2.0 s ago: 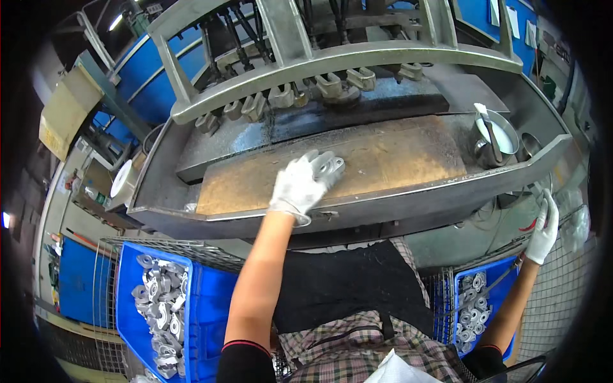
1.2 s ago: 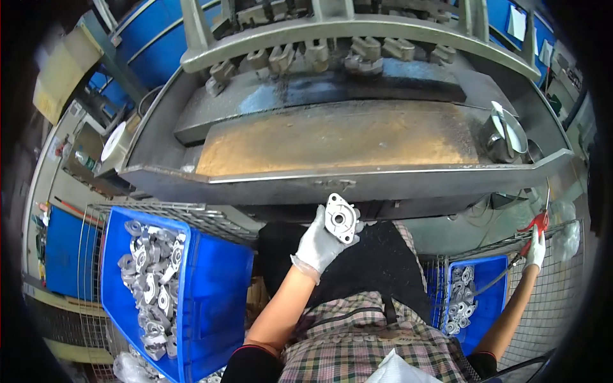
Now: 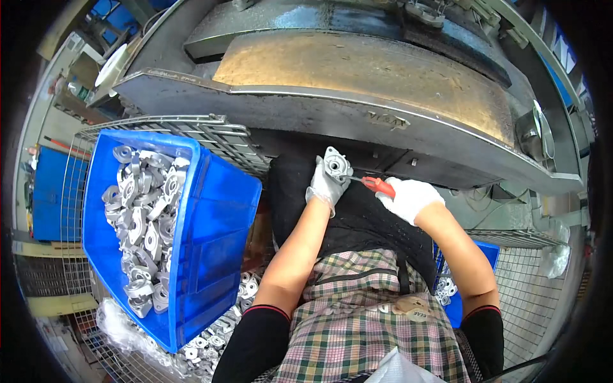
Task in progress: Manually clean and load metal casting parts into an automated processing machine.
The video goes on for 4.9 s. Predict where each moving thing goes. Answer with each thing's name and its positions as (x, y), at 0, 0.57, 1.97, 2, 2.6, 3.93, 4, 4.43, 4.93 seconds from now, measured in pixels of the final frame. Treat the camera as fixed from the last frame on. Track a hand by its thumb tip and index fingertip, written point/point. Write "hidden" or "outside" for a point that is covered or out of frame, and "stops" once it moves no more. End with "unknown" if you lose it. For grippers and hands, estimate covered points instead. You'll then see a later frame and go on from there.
silver oval metal casting: (336, 166) (334, 166) (334, 166) (334, 166) (340, 166) (336, 168) (336, 168) (336, 168) (355, 170)
red air blow gun: (378, 186) (374, 185) (371, 184) (371, 184) (380, 178) (373, 163) (373, 163) (378, 167) (562, 208)
left hand: (316, 156)/(338, 152) (316, 156)/(337, 151) (316, 157)/(336, 152) (316, 157)/(335, 152) (323, 156)/(343, 152) (321, 156)/(340, 154) (321, 156)/(340, 155) (320, 157)/(341, 155) (331, 155)/(362, 160)
right hand: (380, 198)/(391, 192) (377, 196)/(389, 191) (376, 194)/(388, 191) (375, 194)/(387, 191) (381, 190)/(392, 186) (375, 173)/(385, 173) (375, 173)/(385, 173) (379, 179)/(391, 178) (548, 206)/(551, 200)

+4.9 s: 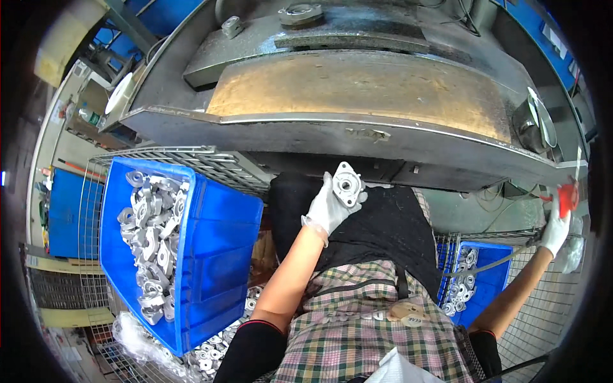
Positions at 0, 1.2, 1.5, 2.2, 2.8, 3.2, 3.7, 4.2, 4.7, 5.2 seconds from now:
silver oval metal casting: (300, 11) (300, 11) (300, 11) (300, 11) (303, 13) (389, 56) (429, 99) (426, 99) (427, 99) (433, 96)
silver oval metal casting: hidden hidden hidden (118, 210) (271, 90) (289, 86) (296, 41) (293, 19) (295, 21) (298, 16)
red air blow gun: (567, 197) hidden hidden (551, 228) stops
left hand: (322, 172)/(353, 175) (213, 208)/(214, 174) (147, 219)/(142, 217) (114, 197)/(118, 198) (264, 70)/(269, 73) (299, 100)/(293, 70) (287, 55)/(291, 50) (281, 25)/(284, 21) (281, 28)/(285, 24) (384, 94)/(373, 70)
right hand: (553, 197)/(556, 190) (491, 267)/(496, 260) (498, 244)/(500, 236) (350, 40)/(347, 32) (322, 19)/(323, 16) (410, 82)/(410, 73) (437, 128)/(439, 117) (434, 129)/(436, 117) (432, 124)/(434, 115) (437, 116)/(441, 107)

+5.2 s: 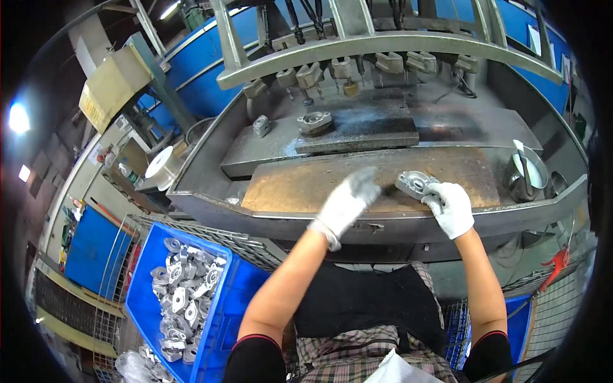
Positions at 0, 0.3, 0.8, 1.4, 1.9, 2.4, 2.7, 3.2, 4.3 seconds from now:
silver oval metal casting: (418, 186) (391, 222) (367, 270) (347, 259) (345, 261) stops
red air blow gun: (559, 260) (559, 260) (563, 254) (563, 238) (391, 271) (383, 269) (384, 270) (386, 268) (378, 265)
left hand: (378, 191)/(371, 170) (397, 229)/(383, 199) (356, 258)/(371, 253) (333, 250)/(342, 251) (331, 252)/(340, 253) (333, 251)/(342, 253) (334, 251)/(341, 254) (333, 252)/(343, 254) (359, 266)/(352, 258)
right hand: (426, 200)/(429, 192) (403, 243)/(405, 233) (563, 245)/(573, 235) (564, 252)/(566, 239) (389, 279)/(400, 279) (382, 277)/(393, 278) (382, 278)/(394, 281) (384, 275)/(396, 278) (376, 273)/(387, 276)

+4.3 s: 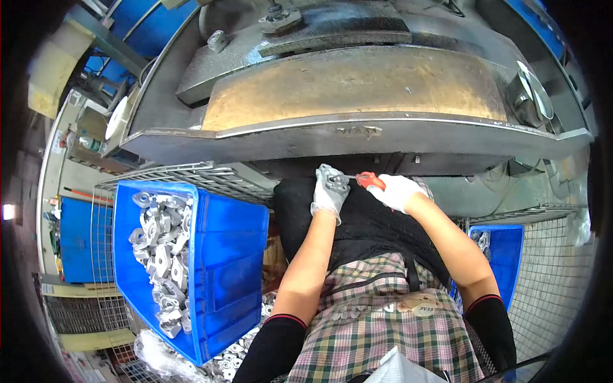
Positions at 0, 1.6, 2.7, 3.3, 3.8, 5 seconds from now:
silver oval metal casting: (334, 179) (335, 179) (337, 179) (332, 180) (333, 178) (308, 46)
red air blow gun: (370, 180) (364, 168) (361, 173) (364, 174) (384, 188) (568, 192)
left hand: (346, 182)/(336, 173) (319, 171)/(333, 163) (351, 186)/(343, 172) (317, 172)/(331, 164) (315, 169)/(332, 165) (328, 63)/(323, 37)
right hand: (370, 190)/(381, 192) (365, 177)/(376, 178) (364, 181)/(375, 181) (366, 182)/(377, 182) (386, 197)/(397, 197) (562, 178)/(574, 175)

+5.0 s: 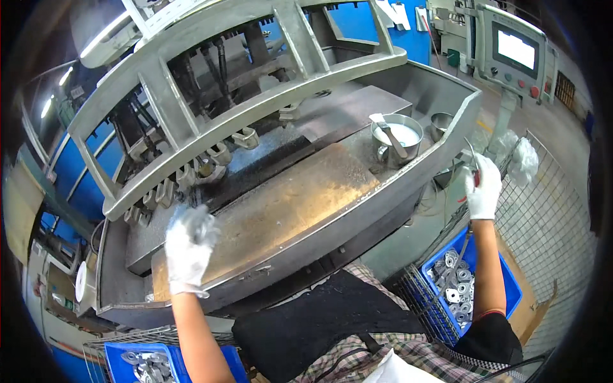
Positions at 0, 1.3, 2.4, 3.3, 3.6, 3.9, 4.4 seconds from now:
silver oval metal casting: (198, 225) (237, 241) stops
small flat brush: (389, 134) (384, 136) (273, 118) hidden hidden hidden hidden
left hand: (216, 233)/(206, 213) (245, 242)/(235, 227) (245, 244)/(234, 227) (245, 242)/(236, 226) (245, 241)/(236, 227) stops
right hand: (466, 171)/(475, 156) (405, 135)/(403, 127) (265, 118)/(267, 116) (237, 156)/(237, 158) (225, 162)/(226, 161) (219, 174)/(230, 169) (192, 187)/(201, 183)

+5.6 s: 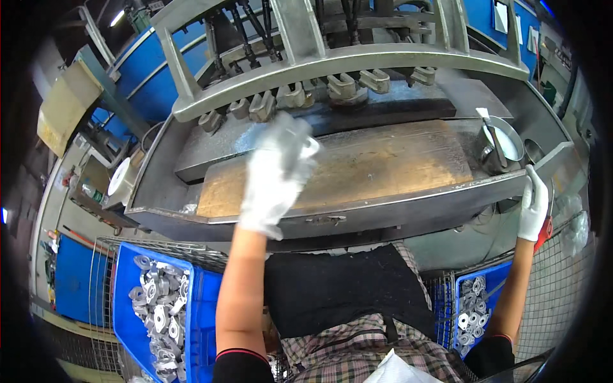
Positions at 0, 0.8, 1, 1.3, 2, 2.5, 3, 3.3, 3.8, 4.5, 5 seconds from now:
silver oval metal casting: (292, 142) (318, 173) (315, 169) (329, 223) (327, 256) stops
red air blow gun: (545, 231) (545, 231) (543, 231) (550, 226) (362, 275) (344, 271) (344, 270) (347, 267) (348, 268) (337, 259) (332, 254)
left hand: (313, 164)/(314, 131) (322, 182)/(320, 158) (324, 181)/(315, 156) (296, 207)/(330, 202) (309, 249)/(326, 246) stops
right hand: (529, 180)/(531, 168) (553, 234)/(557, 228) (539, 238)/(541, 232) (547, 235)/(552, 228) (376, 281)/(385, 266) (357, 276)/(369, 267) (359, 274)/(373, 267) (362, 273)/(375, 264) (361, 273)/(374, 266) (347, 265)/(360, 259) (342, 261)/(354, 254)

